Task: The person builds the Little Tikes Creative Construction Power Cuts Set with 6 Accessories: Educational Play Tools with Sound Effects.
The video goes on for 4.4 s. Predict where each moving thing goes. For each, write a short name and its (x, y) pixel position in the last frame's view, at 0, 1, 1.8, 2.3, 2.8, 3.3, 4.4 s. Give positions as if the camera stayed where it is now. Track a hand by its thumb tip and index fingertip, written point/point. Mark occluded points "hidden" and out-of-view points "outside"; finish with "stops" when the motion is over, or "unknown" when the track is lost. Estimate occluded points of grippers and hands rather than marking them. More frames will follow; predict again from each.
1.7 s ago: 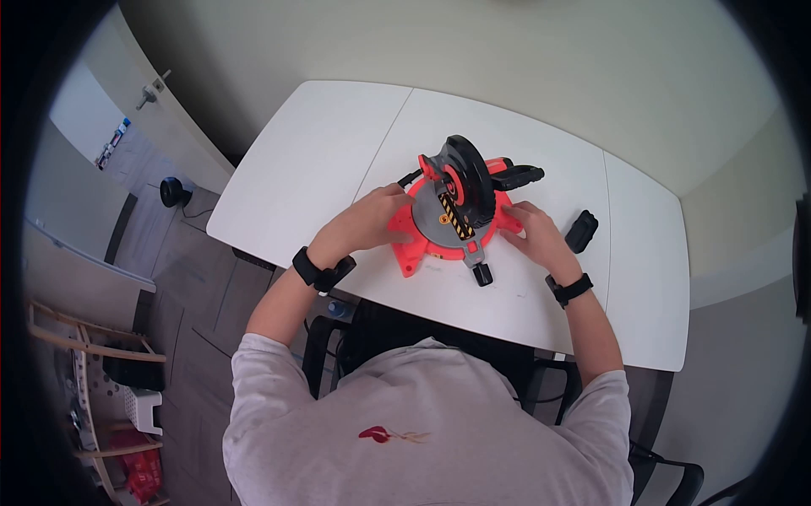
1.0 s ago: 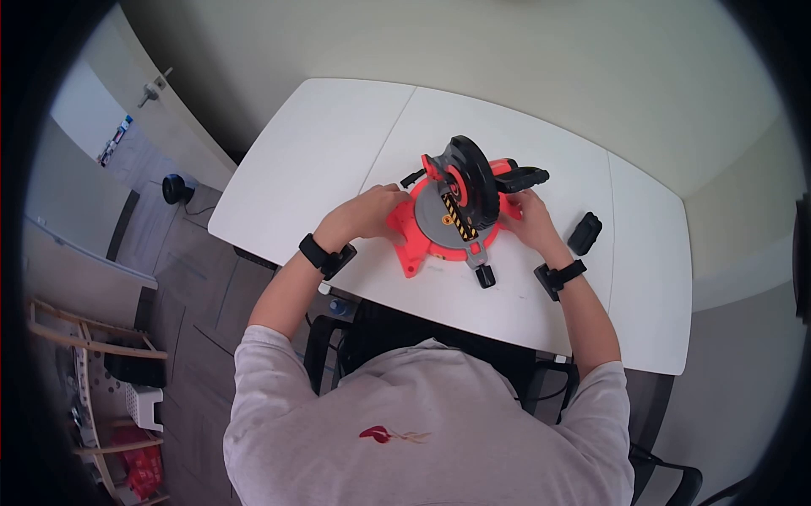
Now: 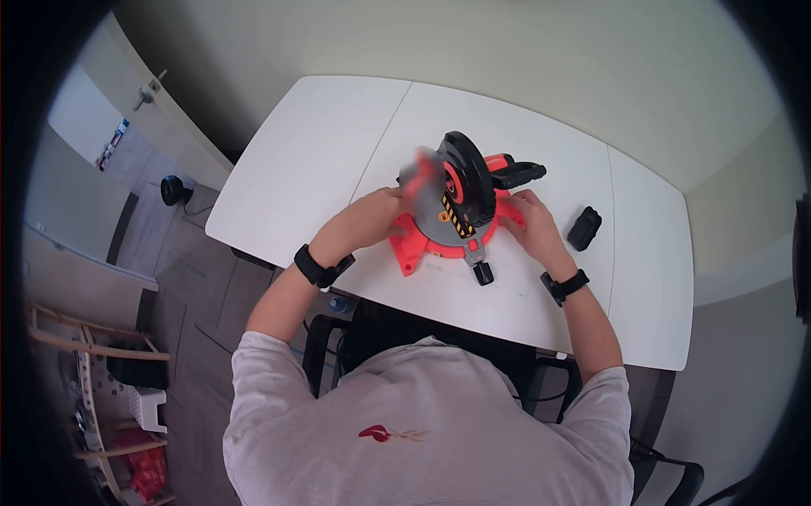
left hand: (400, 232)/(413, 216) (412, 231)/(424, 212) (417, 235)/(436, 215) (416, 238)/(432, 218) (418, 251)/(431, 226) (420, 248)/(432, 236) (420, 251)/(433, 237)
right hand: (504, 220)/(505, 200) (553, 250)/(574, 229) (552, 261)/(582, 229) (547, 251)/(572, 218) (496, 279)/(506, 268) (487, 284)/(492, 274) (488, 286)/(491, 273)

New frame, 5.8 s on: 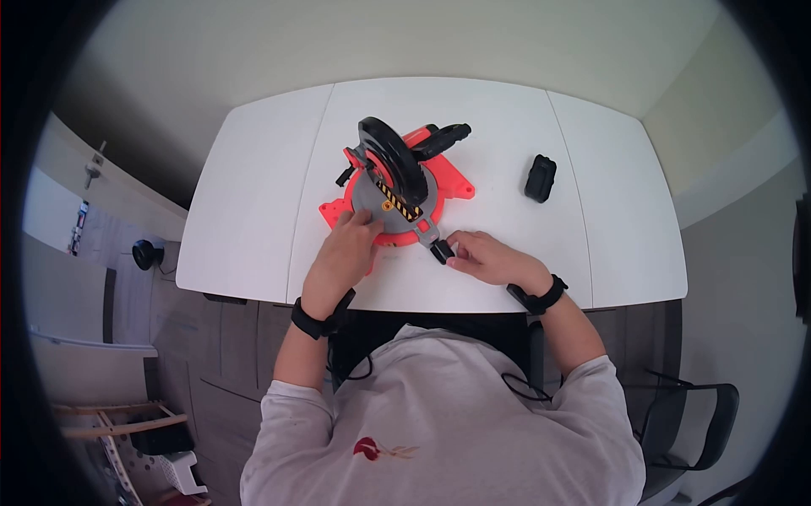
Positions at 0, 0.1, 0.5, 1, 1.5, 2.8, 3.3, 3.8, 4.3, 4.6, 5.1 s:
right hand: (449, 264)/(450, 249) (449, 264)/(449, 249) (450, 268)/(449, 248) (450, 268)/(451, 250) (450, 264)/(451, 250) (439, 258)/(449, 242) stops

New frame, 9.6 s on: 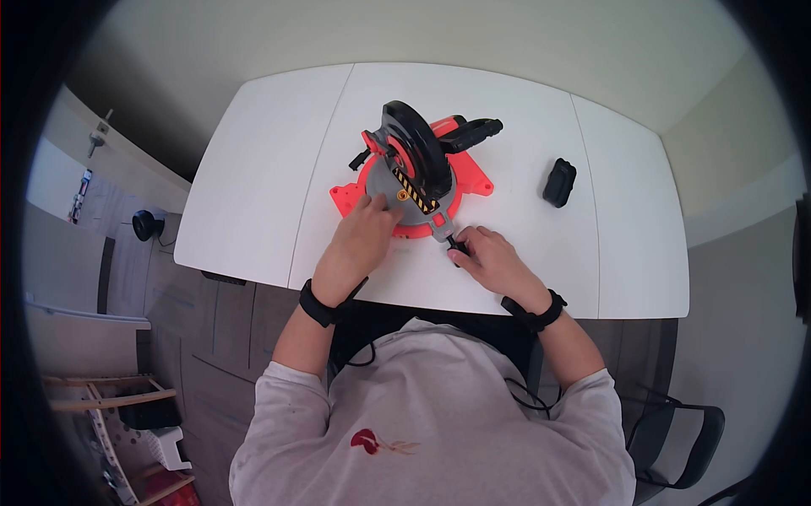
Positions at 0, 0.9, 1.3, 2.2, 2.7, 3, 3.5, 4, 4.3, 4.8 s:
black screw-in knob: (461, 250) (466, 253) (502, 229) (521, 222) stops
toy saw head with black blade guard: (417, 147) (417, 147) (417, 147) (417, 147) (417, 145) (418, 143) (410, 135) (409, 135) (411, 138) (409, 131)
left hand: (379, 231)/(391, 220) (380, 230)/(391, 219) (380, 231)/(391, 219) (380, 236)/(389, 216) (392, 160)/(384, 127) (389, 152)/(388, 123) (390, 150)/(386, 134) stops
right hand: (450, 259)/(466, 242) (456, 263)/(463, 238) (492, 240)/(501, 226) (512, 226)/(529, 193) (410, 257)/(414, 210) (395, 247)/(399, 204) (402, 249)/(399, 204) stops

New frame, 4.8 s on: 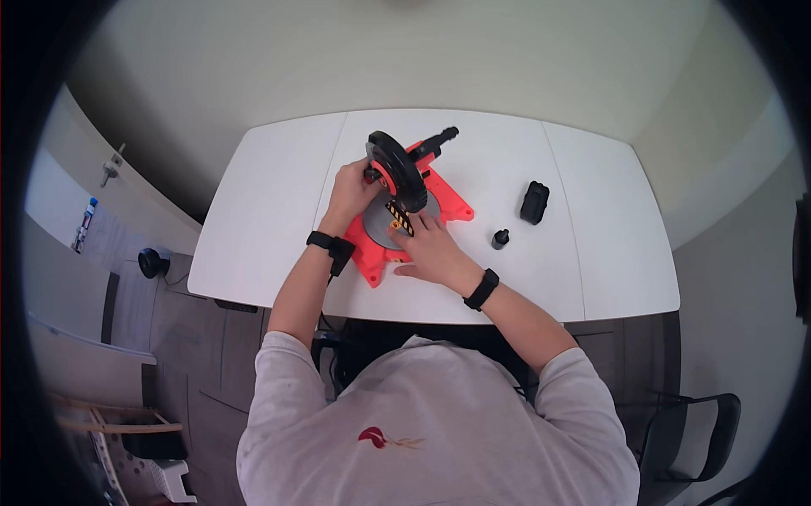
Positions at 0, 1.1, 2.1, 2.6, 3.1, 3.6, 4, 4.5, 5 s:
toy saw head with black blade guard: (397, 168) (382, 144) stops
thin black saw fence: hidden (416, 180) (416, 180) (416, 180) (423, 174) (423, 168) (423, 164) (409, 174) (403, 175)
left hand: (381, 181)/(376, 168) (344, 153)/(344, 153) (350, 205)/(348, 198) (354, 184)/(352, 177) (422, 179)/(418, 172) (417, 179)/(419, 172) (416, 168)/(416, 158) (405, 176)/(408, 163) (381, 244)/(384, 221)
right hand: (400, 273)/(391, 231) (403, 274)/(392, 228) (404, 273)/(390, 228) (405, 274)/(391, 229) (405, 273)/(391, 228) (405, 274)/(392, 230) (405, 274)/(392, 229) (406, 273)/(392, 228) (469, 204)/(481, 183)

